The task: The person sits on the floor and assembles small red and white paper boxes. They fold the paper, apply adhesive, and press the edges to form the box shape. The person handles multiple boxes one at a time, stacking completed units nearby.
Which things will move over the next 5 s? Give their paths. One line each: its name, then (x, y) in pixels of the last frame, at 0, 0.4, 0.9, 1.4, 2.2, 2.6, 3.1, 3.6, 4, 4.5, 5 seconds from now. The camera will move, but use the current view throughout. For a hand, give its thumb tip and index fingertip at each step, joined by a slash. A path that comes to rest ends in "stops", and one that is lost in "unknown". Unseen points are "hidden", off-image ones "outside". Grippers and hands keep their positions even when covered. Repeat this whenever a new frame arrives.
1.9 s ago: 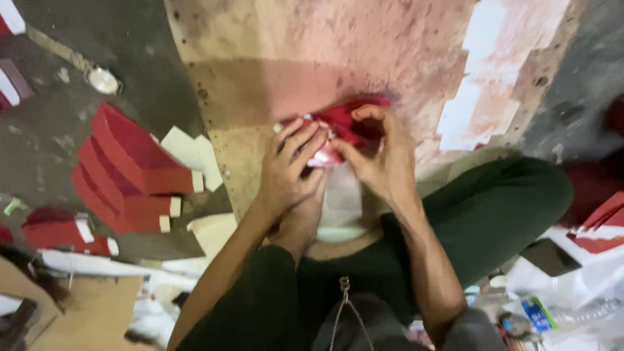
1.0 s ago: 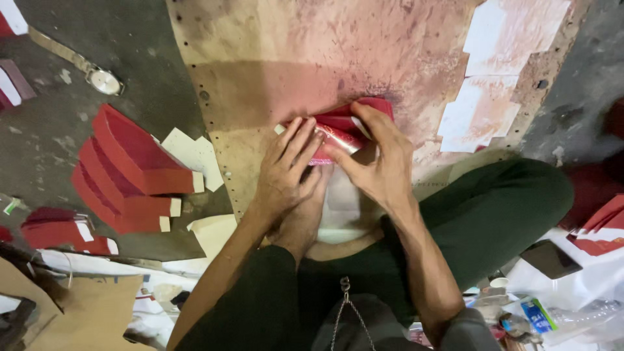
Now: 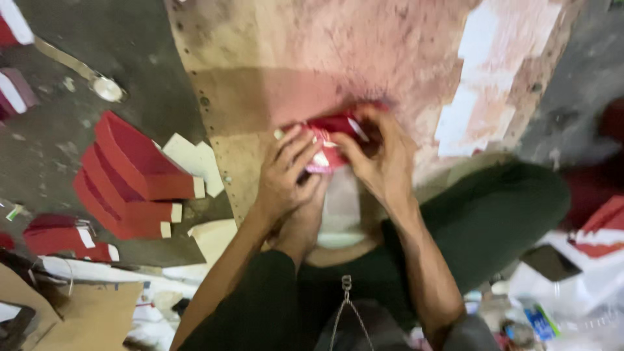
stack of long red box blanks: (336, 137) (340, 134) (338, 128) (339, 126) (338, 141) (335, 136) (328, 131) (324, 127) (319, 123) (323, 130) (325, 128)
left hand: (320, 172)/(321, 141) (319, 174)/(321, 140) (318, 173)/(319, 139) (319, 171)/(319, 138) (316, 171)/(316, 137) (322, 172)/(316, 140) (320, 170)/(316, 136) (312, 163)/(302, 130) (309, 163)/(300, 129) stops
right hand: (342, 142)/(360, 121) (344, 140)/(356, 122) (343, 138)/(352, 120) (340, 139)/(351, 121) (343, 132)/(350, 117) (337, 139)/(347, 121) (335, 132)/(344, 117) (329, 120)/(335, 109) (325, 127)/(335, 109) (321, 123)/(331, 103) (325, 126)/(331, 105)

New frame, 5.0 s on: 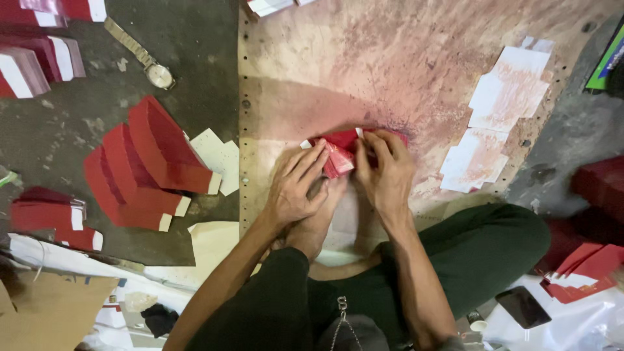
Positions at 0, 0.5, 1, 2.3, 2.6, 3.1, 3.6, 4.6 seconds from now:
stack of long red box blanks: (349, 149) (349, 151) (351, 148) (354, 146) (359, 144) (372, 154) (371, 153) (352, 161)
left hand: (325, 180)/(325, 145) (324, 178)/(324, 147) (321, 177)/(323, 151) (320, 167)/(313, 139) (339, 176)/(345, 140) (352, 180)/(357, 152) (356, 161)/(353, 120) (354, 171)/(358, 154)
right hand: (351, 147)/(360, 130) (347, 147)/(360, 130) (346, 151)/(358, 133) (341, 153)/(350, 134) (351, 163)/(355, 141) (391, 149)/(408, 146) (383, 155)/(404, 143) (397, 150)/(410, 126)

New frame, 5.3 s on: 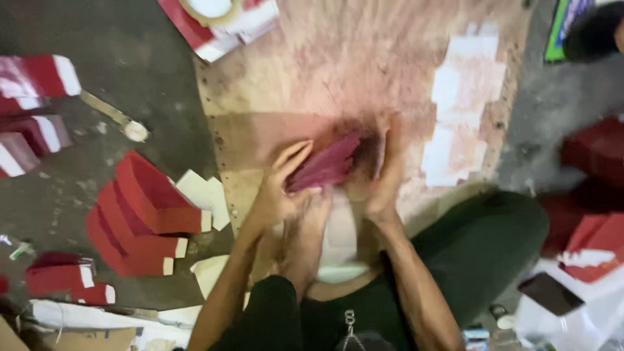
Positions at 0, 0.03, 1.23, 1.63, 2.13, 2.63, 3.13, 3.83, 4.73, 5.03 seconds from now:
stack of long red box blanks: (325, 164) (327, 157) (337, 136) (345, 191) (322, 130) (315, 136) (325, 148) (326, 153) (297, 158) (285, 157)
left hand: (334, 165)/(323, 110) (336, 168)/(320, 112) (325, 158)/(319, 136) (358, 196)/(330, 185) (303, 142)/(303, 123) (322, 154)/(311, 119) (324, 151)/(314, 117) (324, 172)/(319, 153) (285, 174)/(295, 168) (278, 176)/(283, 168)
right hand: (319, 167)/(350, 102) (329, 168)/(356, 105) (336, 158)/(356, 120) (400, 155)/(354, 179) (293, 264)/(310, 172) (334, 160)/(361, 100) (335, 157)/(360, 111) (357, 148)/(354, 120) (295, 161)/(301, 123) (300, 142)/(307, 107)

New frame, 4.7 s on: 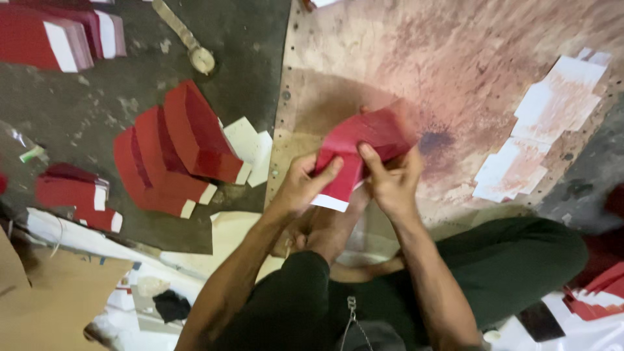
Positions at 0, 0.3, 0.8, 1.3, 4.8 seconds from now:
stack of long red box blanks: (359, 151) (341, 146) (159, 139) (201, 107) (248, 132)
metal wristwatch: (202, 60) (202, 60) (211, 54) (258, 17) (258, 17)
left hand: (338, 163)/(346, 160) (325, 164)/(330, 157) (165, 184)/(165, 166) (203, 131)/(207, 113) outside
right hand: (361, 153)/(384, 117) (367, 136)/(387, 103) (233, 87)/(204, 54) (274, 30)/outside unknown

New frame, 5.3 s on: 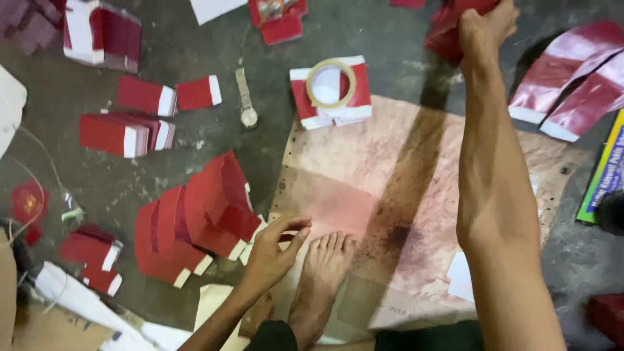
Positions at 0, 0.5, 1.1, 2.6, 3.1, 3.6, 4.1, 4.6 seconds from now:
stack of short red box blanks: (452, 27) (438, 50) (378, 215) (346, 211) (361, 206) (365, 213) (379, 206) (372, 198)
left hand: (306, 227)/(307, 216) (310, 240)/(315, 220) (357, 225)/(366, 200) (346, 215)/(351, 183) (351, 222)/(357, 195) (358, 219)/(360, 193) (365, 210)/(360, 184) (362, 215)/(364, 190)
right hand: outside (464, 35)/(480, 9) (372, 246)/(393, 211) (347, 252)/(369, 211) (350, 239)/(397, 205) (370, 225)/(413, 195) (351, 252)/(372, 213) (375, 218)/(403, 187)

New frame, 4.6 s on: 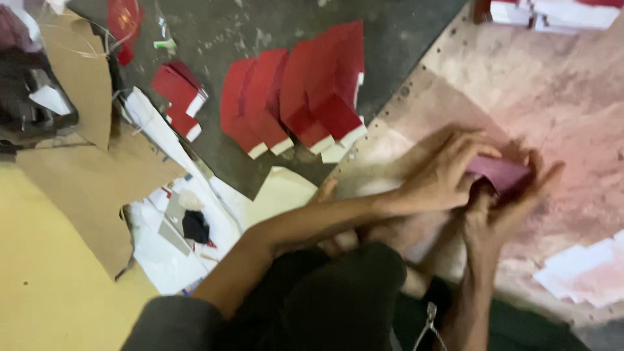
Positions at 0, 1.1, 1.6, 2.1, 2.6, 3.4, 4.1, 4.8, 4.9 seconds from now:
stack of short red box blanks: (500, 174) (190, 91) (188, 82) (182, 81) (193, 92) (178, 74) (242, 104) stops
left hand: (470, 187)/(496, 159) (194, 92)/(187, 91) (192, 91)/(189, 91) (190, 95)/(194, 92) (192, 99)/(191, 94) (179, 82)/(153, 76) outside outside outside
right hand: (491, 198)/(560, 178) (498, 208)/(512, 188) (429, 148)/(436, 130) (160, 95)/(197, 55) (189, 88)/(213, 55) (291, 132)/(290, 117) outside outside outside

